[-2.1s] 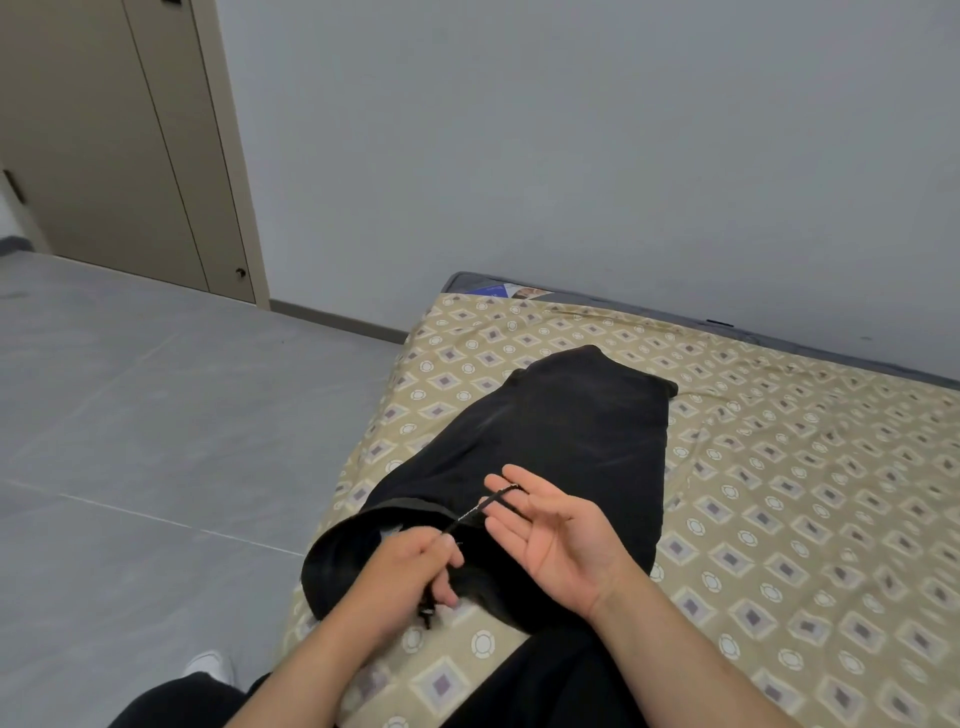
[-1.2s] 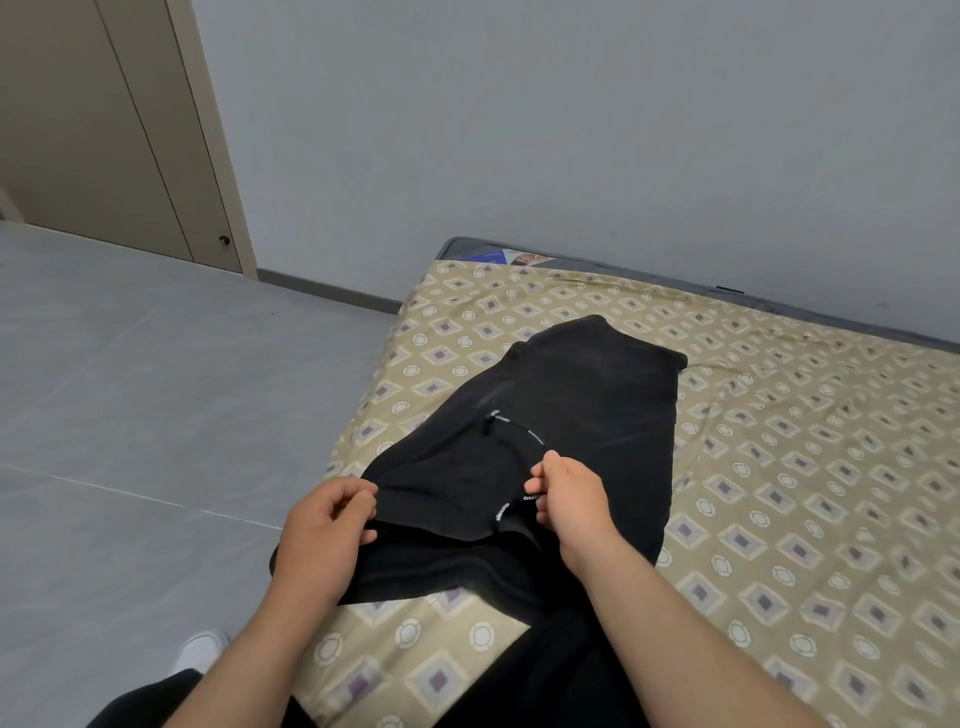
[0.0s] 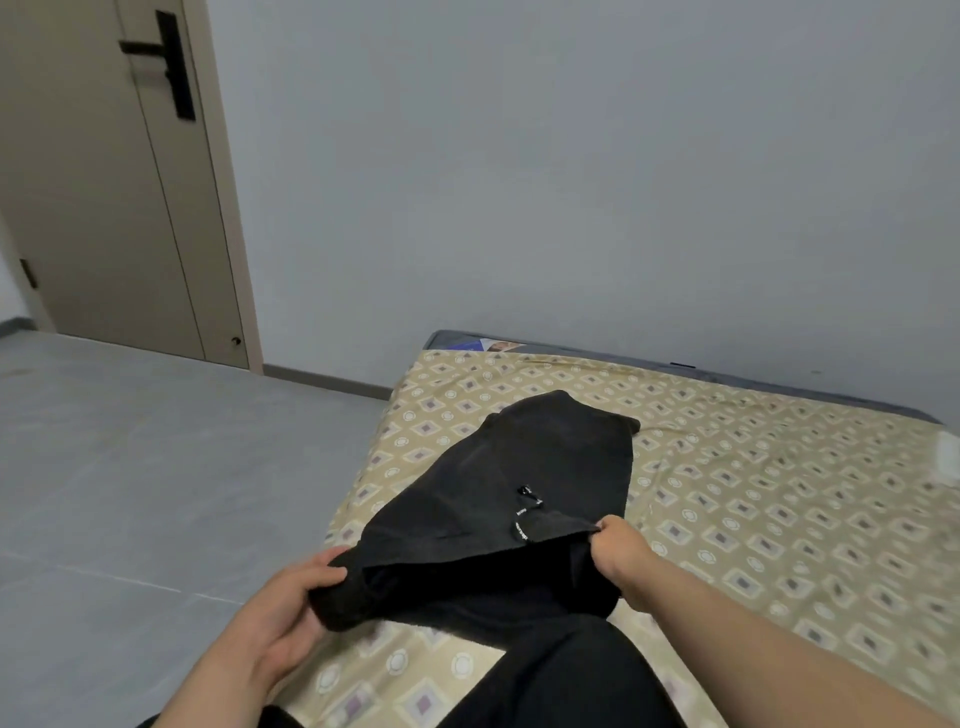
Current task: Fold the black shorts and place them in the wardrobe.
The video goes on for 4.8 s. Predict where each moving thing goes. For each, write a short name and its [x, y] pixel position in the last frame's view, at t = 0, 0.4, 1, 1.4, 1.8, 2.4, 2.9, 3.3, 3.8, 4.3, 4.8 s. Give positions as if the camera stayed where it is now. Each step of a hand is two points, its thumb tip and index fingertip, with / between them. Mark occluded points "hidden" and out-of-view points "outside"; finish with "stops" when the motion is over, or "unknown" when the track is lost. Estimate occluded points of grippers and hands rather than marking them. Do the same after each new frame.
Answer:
black shorts with yellow print: [502, 518] [491, 470] [486, 371] [468, 392] [478, 357] [497, 287] [497, 336] [488, 387] [474, 374] [515, 364] [529, 364]
left hand: [347, 586]/[369, 559] [290, 417]/[317, 388] [261, 195]/[283, 182] [272, 158]/[275, 154] [226, 157]/[241, 174] outside [305, 125]/[317, 125] [332, 160]/[305, 120] [503, 164]/[501, 134] [396, 300]/[429, 267] [437, 334]/[441, 373]
right hand: [601, 539]/[597, 542] [644, 429]/[633, 411] [698, 214]/[674, 235] [628, 267]/[587, 237] [730, 197]/[707, 221] [749, 89]/[734, 41] [726, 136]/[704, 121] [684, 256]/[654, 220] [536, 211]/[510, 186] [603, 202]/[577, 178] [602, 210]/[579, 188]

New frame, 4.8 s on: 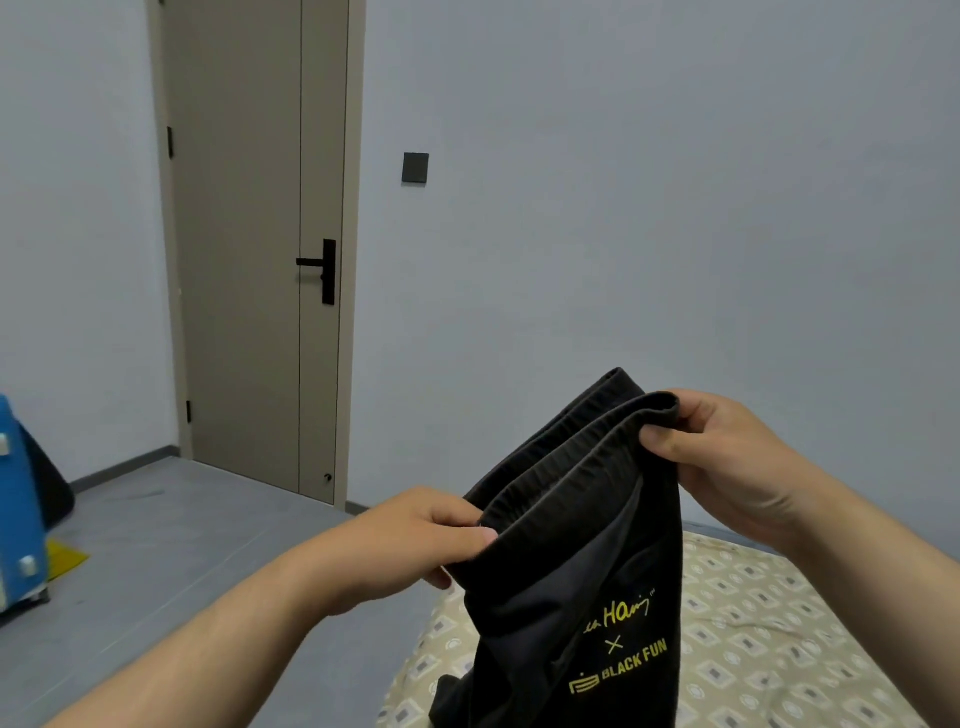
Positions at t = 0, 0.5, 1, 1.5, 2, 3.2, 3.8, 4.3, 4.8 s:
black shorts with yellow print: [578, 570] [567, 599] [545, 580] [511, 521] [531, 587] [520, 651] [497, 704] [504, 703] [503, 713]
left hand: [499, 534]/[501, 569] [512, 554]/[449, 564] [477, 489]/[466, 433] [413, 342]/[429, 342] [474, 429]/[503, 443] [489, 562]/[494, 565] [406, 725]/outside outside outside
right hand: [639, 437]/[618, 419] [645, 461]/[623, 445] [644, 428]/[636, 408] [642, 316]/[622, 313] [638, 435]/[609, 433] [577, 552]/[574, 564] [572, 723]/[571, 701] outside outside

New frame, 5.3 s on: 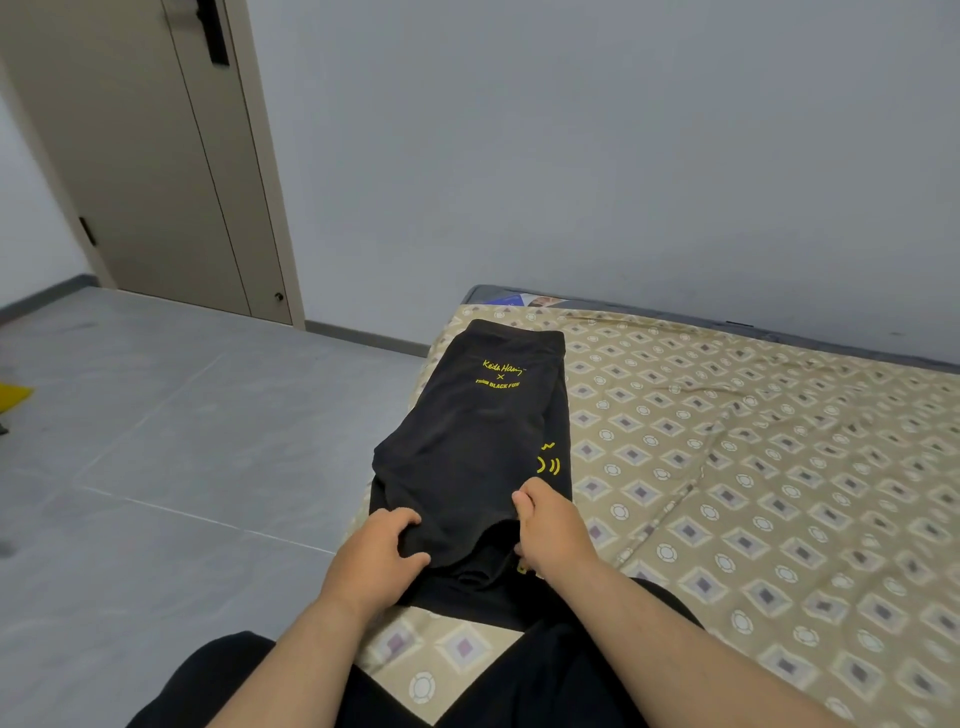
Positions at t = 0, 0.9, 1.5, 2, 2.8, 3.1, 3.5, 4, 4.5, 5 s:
black shorts with yellow print: [480, 473] [478, 473] [478, 477] [478, 471] [480, 473] [477, 471] [477, 474] [474, 474] [471, 455] [454, 519]
left hand: [431, 552]/[424, 523] [344, 517]/[360, 497] [384, 527]/[375, 538] [397, 515]/[384, 538] [411, 527]/[411, 526] [432, 537]/[432, 543] [341, 522]/[342, 527] [356, 535]/[353, 539] [352, 506]/[361, 494] [255, 551]/[271, 516]
right hand: [520, 489]/[522, 513] [596, 487]/[578, 484] [523, 542]/[539, 522] [566, 525]/[559, 534] [578, 511]/[569, 515] [542, 505]/[561, 513] [537, 548]/[548, 554] [544, 556]/[549, 558] [541, 536]/[529, 512] [556, 582]/[542, 579]

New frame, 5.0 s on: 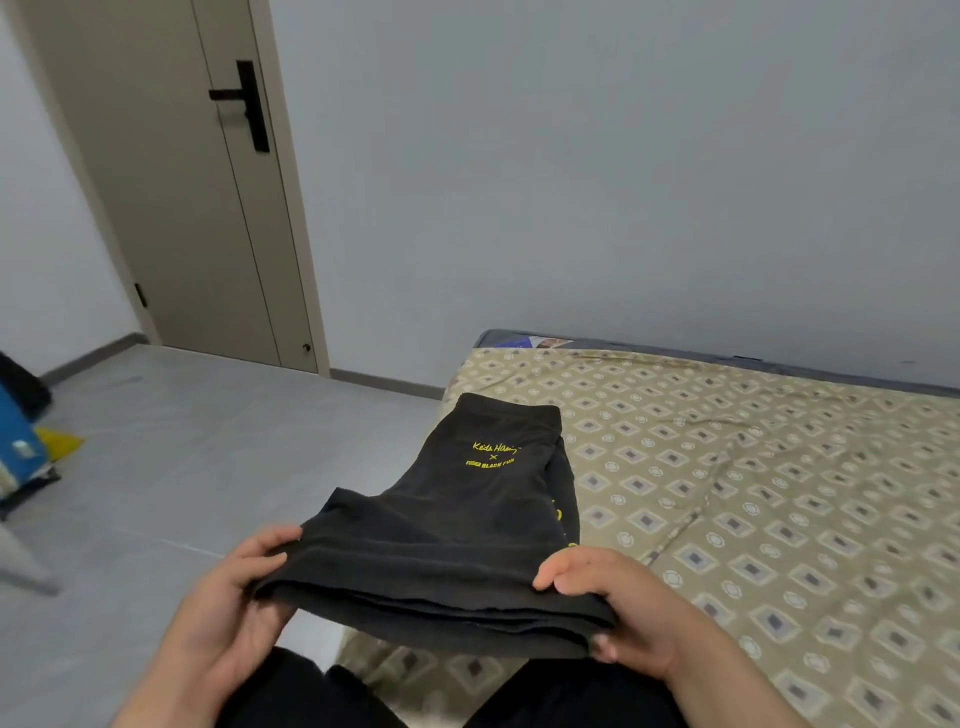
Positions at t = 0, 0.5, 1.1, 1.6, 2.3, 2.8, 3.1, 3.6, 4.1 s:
black shorts with yellow print: [458, 533] [461, 516] [476, 521] [475, 487] [481, 488] [476, 492] [467, 521] [445, 512] [441, 500]
left hand: [286, 564]/[301, 532] [307, 575]/[324, 519] [391, 496]/[390, 518] [413, 398]/[416, 416] [470, 489]/[451, 458] [440, 555]/[415, 545] [444, 543]/[442, 550] [406, 525]/[420, 520] [344, 510]/[335, 508]
right hand: [548, 587]/[534, 584] [571, 587]/[528, 523] [560, 503]/[556, 515] [564, 431]/[558, 453] [507, 490]/[529, 465] [508, 546]/[512, 539] [480, 583]/[492, 582] [464, 567]/[458, 504] [508, 424]/[503, 425]

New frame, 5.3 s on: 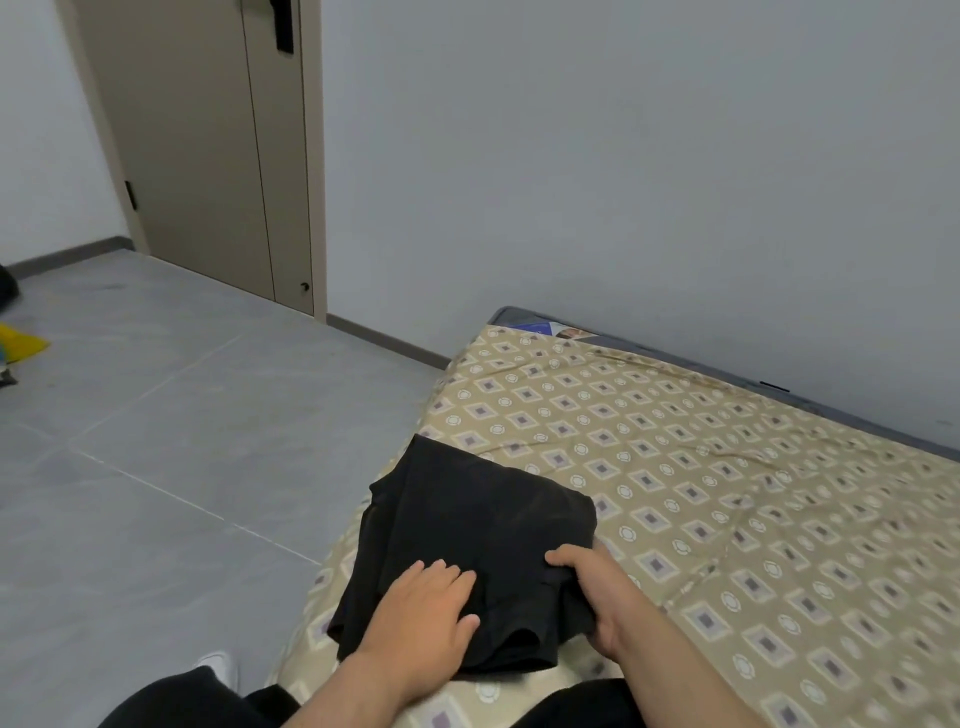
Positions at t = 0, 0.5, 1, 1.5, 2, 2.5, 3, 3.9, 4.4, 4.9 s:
black shorts with yellow print: [473, 552] [470, 562] [466, 555] [468, 557] [476, 527] [477, 532] [465, 532] [464, 578] [478, 564] [465, 568]
left hand: [472, 604]/[474, 557] [508, 691]/[502, 582] [457, 649]/[485, 587] [454, 644]/[476, 608] [433, 589]/[443, 565] [425, 594]/[443, 551] [428, 589]/[444, 572] [393, 528]/[408, 518] [397, 511]/[392, 496] [493, 561]/[475, 506]
right hand: [544, 565]/[545, 536] [541, 552]/[562, 555] [551, 585]/[550, 569] [536, 603]/[543, 569] [596, 538]/[589, 529] [566, 577]/[571, 512] [547, 587]/[526, 496] [561, 580]/[549, 565] [587, 535]/[575, 538] [543, 520]/[545, 503]

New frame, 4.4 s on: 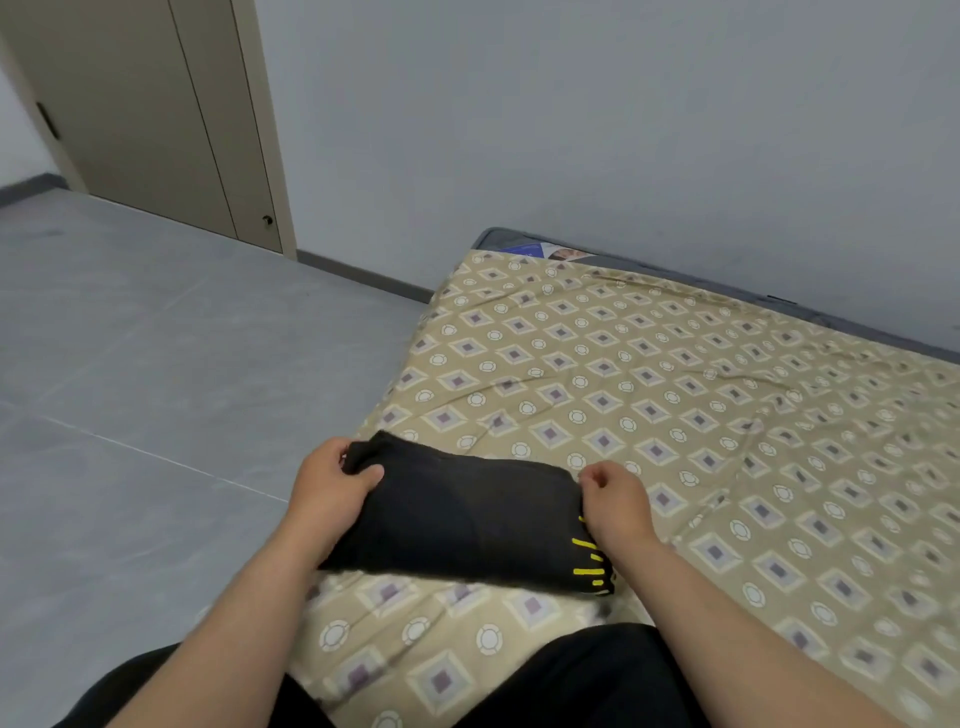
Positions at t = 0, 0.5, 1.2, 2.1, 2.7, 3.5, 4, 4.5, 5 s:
black shorts with yellow print: [473, 515] [459, 521] [454, 520] [447, 552] [437, 601] [429, 571] [435, 543] [445, 499] [431, 442]
left hand: [379, 466]/[372, 450] [488, 513]/[466, 453] [449, 446]/[445, 452] [435, 563]/[441, 610] [433, 592]/[441, 586] [411, 484]/[409, 493] [418, 462]/[408, 436] [432, 474]/[433, 462] [400, 446]/[413, 429]
right hand: [590, 475]/[577, 479] [541, 466]/[544, 445] [520, 476]/[520, 473] [498, 563]/[517, 548] [445, 557]/[439, 575] [443, 483]/[444, 490] [446, 453]/[444, 443] [464, 426]/[465, 415] [464, 384]/[468, 379]

